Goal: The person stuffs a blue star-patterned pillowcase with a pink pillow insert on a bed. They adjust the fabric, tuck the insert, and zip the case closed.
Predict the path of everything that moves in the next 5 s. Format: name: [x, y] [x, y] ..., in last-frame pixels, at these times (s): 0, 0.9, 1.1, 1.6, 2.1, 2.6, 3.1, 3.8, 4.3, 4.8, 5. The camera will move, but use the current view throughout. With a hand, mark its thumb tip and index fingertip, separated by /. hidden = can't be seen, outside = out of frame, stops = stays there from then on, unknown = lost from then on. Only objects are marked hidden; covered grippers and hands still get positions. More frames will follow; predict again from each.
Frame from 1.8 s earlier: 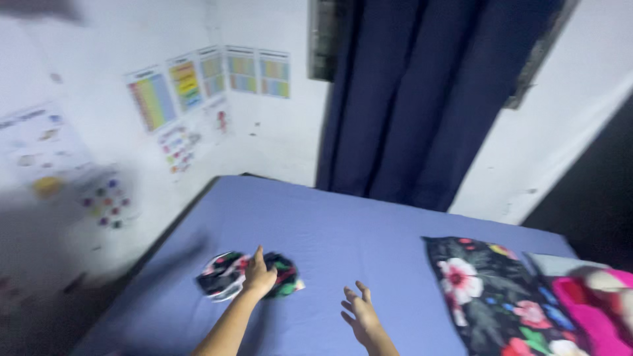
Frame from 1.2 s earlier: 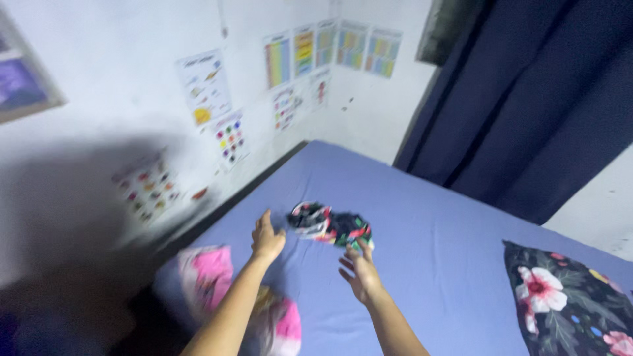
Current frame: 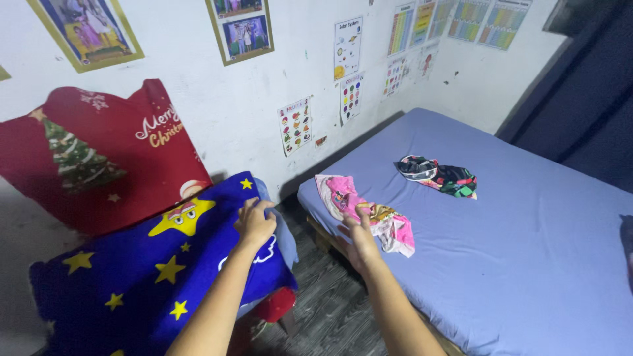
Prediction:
blue star-patterned pillowcase: [163, 277] [122, 319] [125, 312] [157, 284] [162, 289] [174, 291] [148, 294] [147, 273] [214, 244] [336, 238] [368, 244]
left hand: [270, 216]/[272, 205] [240, 285]/[240, 271] [214, 276]/[213, 259] [164, 292]/[162, 271] [119, 294]/[104, 273] [72, 301]/[60, 311] [68, 263]/[73, 265] [92, 206]/[105, 211] [211, 138]/[218, 149] [347, 153]/[354, 163] [378, 158]/[384, 167]
right hand: [346, 216]/[356, 209] [326, 300]/[338, 284] [311, 289]/[324, 277] [234, 305]/[254, 297] [192, 338]/[209, 332] [185, 345]/[209, 336] [174, 337]/[213, 329] [200, 308]/[198, 313] [332, 281]/[325, 276] [368, 308]/[417, 284] [384, 315]/[448, 289]

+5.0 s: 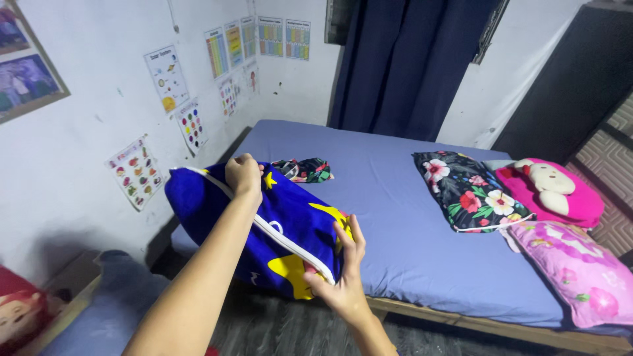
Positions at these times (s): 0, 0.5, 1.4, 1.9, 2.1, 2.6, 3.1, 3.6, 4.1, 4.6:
blue star-patterned pillowcase: [269, 227] [337, 207] [345, 171] [348, 159] [352, 148] [353, 141] [351, 148] [351, 160] [351, 165] [347, 164]
left hand: [245, 155]/[253, 161] [317, 141]/[321, 148] [347, 154]/[347, 141] [378, 150]/[384, 141] [392, 138]/[395, 126] [404, 132]/[404, 131] [396, 130]/[396, 129] [369, 125]/[367, 122] [315, 126]/[322, 126] [328, 132]/[323, 134]
right hand: [307, 272]/[338, 225] [411, 186]/[406, 186] [400, 160]/[403, 162] [400, 141]/[408, 134] [397, 139]/[403, 132] [401, 140]/[412, 137] [395, 133]/[399, 131] [421, 137]/[422, 137] [430, 156]/[430, 153] [413, 156]/[412, 154]

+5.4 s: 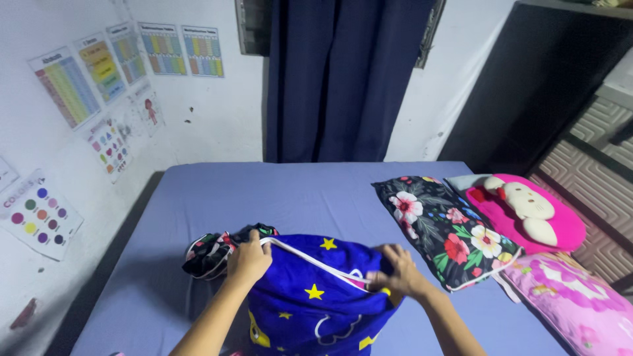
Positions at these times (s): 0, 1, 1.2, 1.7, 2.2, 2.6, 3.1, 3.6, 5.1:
blue star-patterned pillowcase: [316, 297] [325, 305] [324, 308] [324, 314] [317, 313] [312, 314] [313, 320] [310, 322] [319, 338]
pink pillow insert: [356, 283] [352, 265] [346, 266] [360, 273] [360, 272] [354, 270] [347, 272] [323, 274] [324, 280]
left hand: [268, 242]/[254, 235] [273, 264]/[278, 242] [282, 256]/[276, 247] [271, 274]/[298, 254] [274, 270]/[288, 248] [294, 256]/[273, 250] [279, 266]/[274, 247] [259, 280]/[259, 254] [332, 260]/[323, 253]
right hand: [368, 279]/[373, 249] [398, 254]/[403, 257] [392, 263]/[395, 256] [379, 297]/[391, 260] [378, 319]/[400, 287] [396, 269]/[400, 255] [300, 277]/[306, 250] [304, 297]/[311, 250] [350, 275]/[354, 255]

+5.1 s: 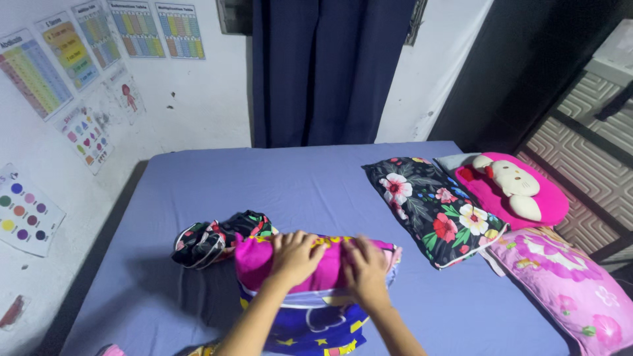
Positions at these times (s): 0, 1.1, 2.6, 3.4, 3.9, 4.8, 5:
blue star-patterned pillowcase: [312, 324] [298, 317] [288, 318] [286, 332] [300, 330] [304, 323] [308, 310]
pink pillow insert: [316, 267] [290, 263] [224, 282] [265, 288] [319, 284] [361, 278] [365, 257]
left hand: [324, 247]/[315, 239] [271, 242]/[268, 241] [285, 236]/[283, 238] [241, 243]/[242, 236] [248, 255]/[248, 256] [274, 255]/[275, 256] [269, 243]/[269, 242]
right hand: [342, 261]/[346, 241] [357, 277]/[360, 256] [328, 267]/[330, 271] [326, 272]/[320, 246] [280, 289]/[282, 251] [306, 257]/[309, 258] [325, 221]/[329, 225]

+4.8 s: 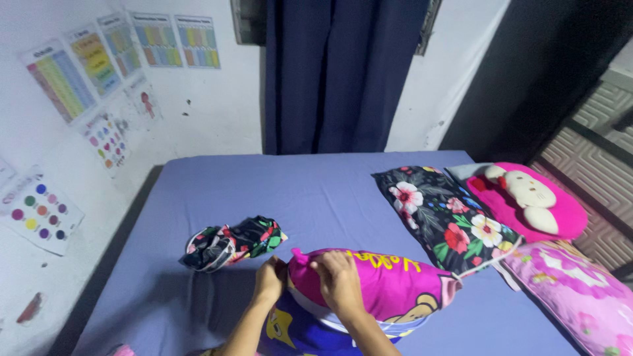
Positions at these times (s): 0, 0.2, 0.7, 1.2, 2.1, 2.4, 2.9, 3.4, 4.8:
blue star-patterned pillowcase: [312, 331] [316, 317] [275, 274] [281, 273] [288, 280] [305, 295] [302, 303] [303, 310] [418, 281]
pink pillow insert: [371, 287] [375, 265] [377, 225] [394, 254] [365, 228] [382, 229] [360, 225] [346, 229] [292, 281]
left hand: [283, 261]/[284, 262] [278, 249]/[278, 248] [183, 230]/[168, 240] [185, 220]/[183, 227] [263, 219]/[263, 213] [286, 226]/[286, 221] [265, 241]/[268, 231] [301, 203]/[290, 209] [313, 204]/[307, 212]
right hand: [316, 263]/[318, 265] [336, 228]/[339, 232] [427, 181]/[419, 190] [444, 218]/[439, 221] [358, 176]/[351, 186] [361, 168]/[355, 181] [351, 173]/[346, 185] [325, 167]/[324, 178] [356, 219]/[357, 216]

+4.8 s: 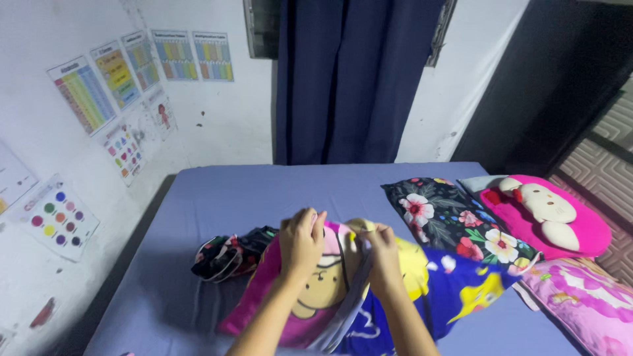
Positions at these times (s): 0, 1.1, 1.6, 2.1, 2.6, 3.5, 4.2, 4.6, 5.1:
blue star-patterned pillowcase: [430, 297] [421, 261] [398, 244] [357, 237] [326, 244] [319, 276] [298, 293] [319, 301] [314, 307]
pink pillow insert: [302, 292] [292, 285] [291, 309] [246, 305] [373, 303] [370, 334] [368, 343] outside outside
left hand: [323, 215]/[318, 222] [306, 273]/[301, 234] [310, 263]/[315, 245] [262, 244]/[261, 231] [250, 267]/[256, 259] [278, 227]/[278, 228] [342, 234]/[339, 237] [353, 239]/[341, 210] [315, 248]/[310, 247]
right hand: [367, 231]/[367, 228] [329, 232]/[324, 228] [332, 245]/[331, 232] [434, 239]/[418, 243] [409, 213]/[399, 208] [398, 239]/[393, 246] [364, 249]/[367, 244] [347, 224]/[345, 224] [389, 268]/[390, 270]

